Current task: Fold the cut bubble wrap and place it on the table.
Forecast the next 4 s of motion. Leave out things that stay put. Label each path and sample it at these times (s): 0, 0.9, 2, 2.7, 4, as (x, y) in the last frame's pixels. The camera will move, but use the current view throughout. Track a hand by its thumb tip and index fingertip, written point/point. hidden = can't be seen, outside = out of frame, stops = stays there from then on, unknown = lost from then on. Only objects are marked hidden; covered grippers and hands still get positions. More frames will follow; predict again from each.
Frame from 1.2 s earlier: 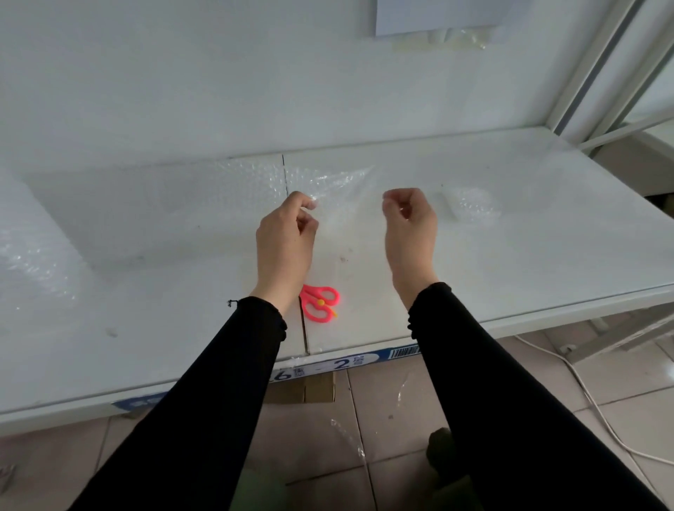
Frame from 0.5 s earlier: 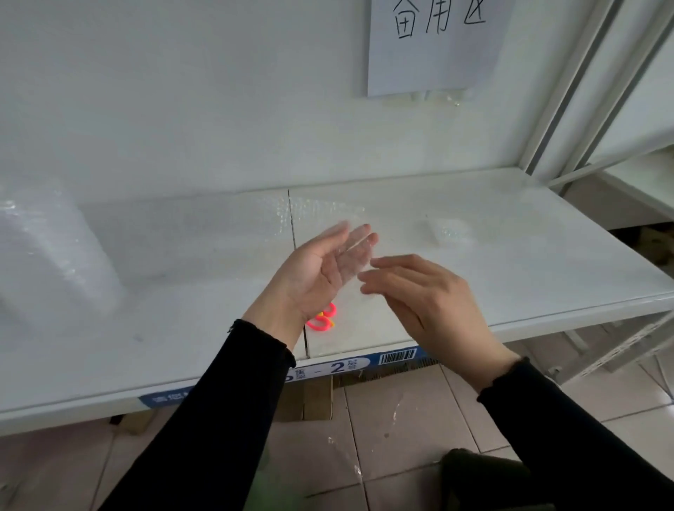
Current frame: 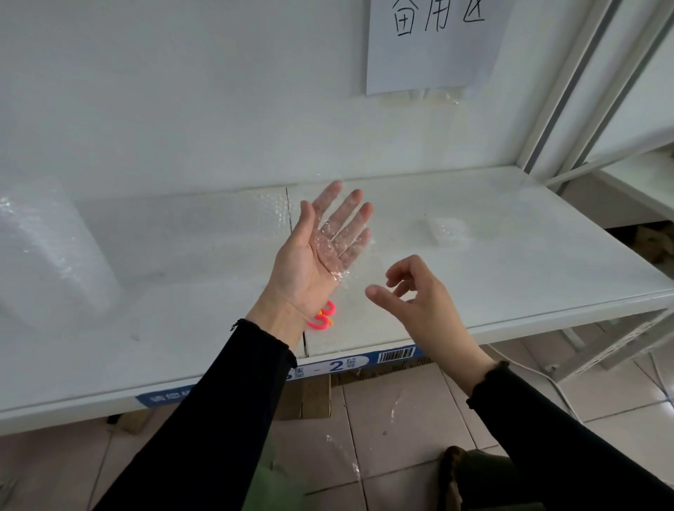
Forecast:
cut piece of clear bubble wrap: (337, 249) (355, 238) (397, 240) (387, 229) (453, 219)
left hand: (309, 204)/(341, 192) (339, 222)/(357, 209) (400, 270)/(396, 261) (381, 260)/(375, 248) (444, 206)/(436, 197)
right hand: (369, 286)/(387, 277) (392, 255)/(382, 246) (420, 226)/(437, 208) (391, 252)/(396, 257) (471, 226)/(473, 221)

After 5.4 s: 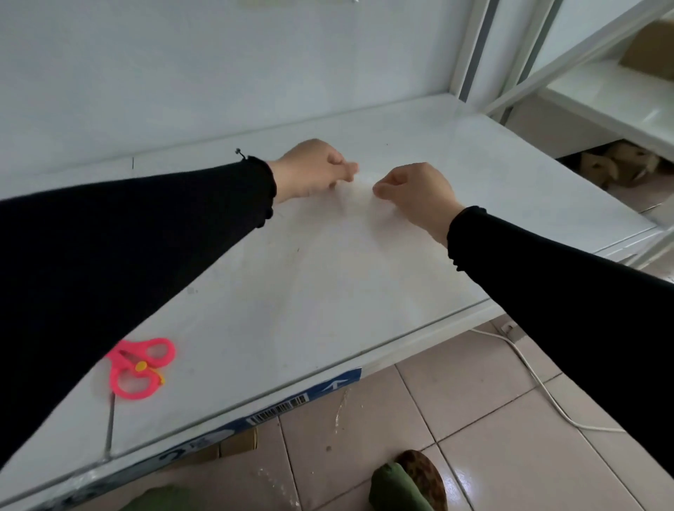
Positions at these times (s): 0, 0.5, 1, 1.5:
cut piece of clear bubble wrap: (363, 188) (363, 189) (343, 151) (316, 123)
small folded bubble wrap piece: (361, 200) (362, 193) (341, 154) (315, 125)
left hand: (357, 174)/(348, 182) (348, 195)/(349, 188) (329, 137)/(309, 113) (308, 123)/(312, 108)
right hand: (376, 190)/(380, 193) (366, 201)/(382, 195) (357, 150)/(381, 137) (327, 121)/(323, 115)

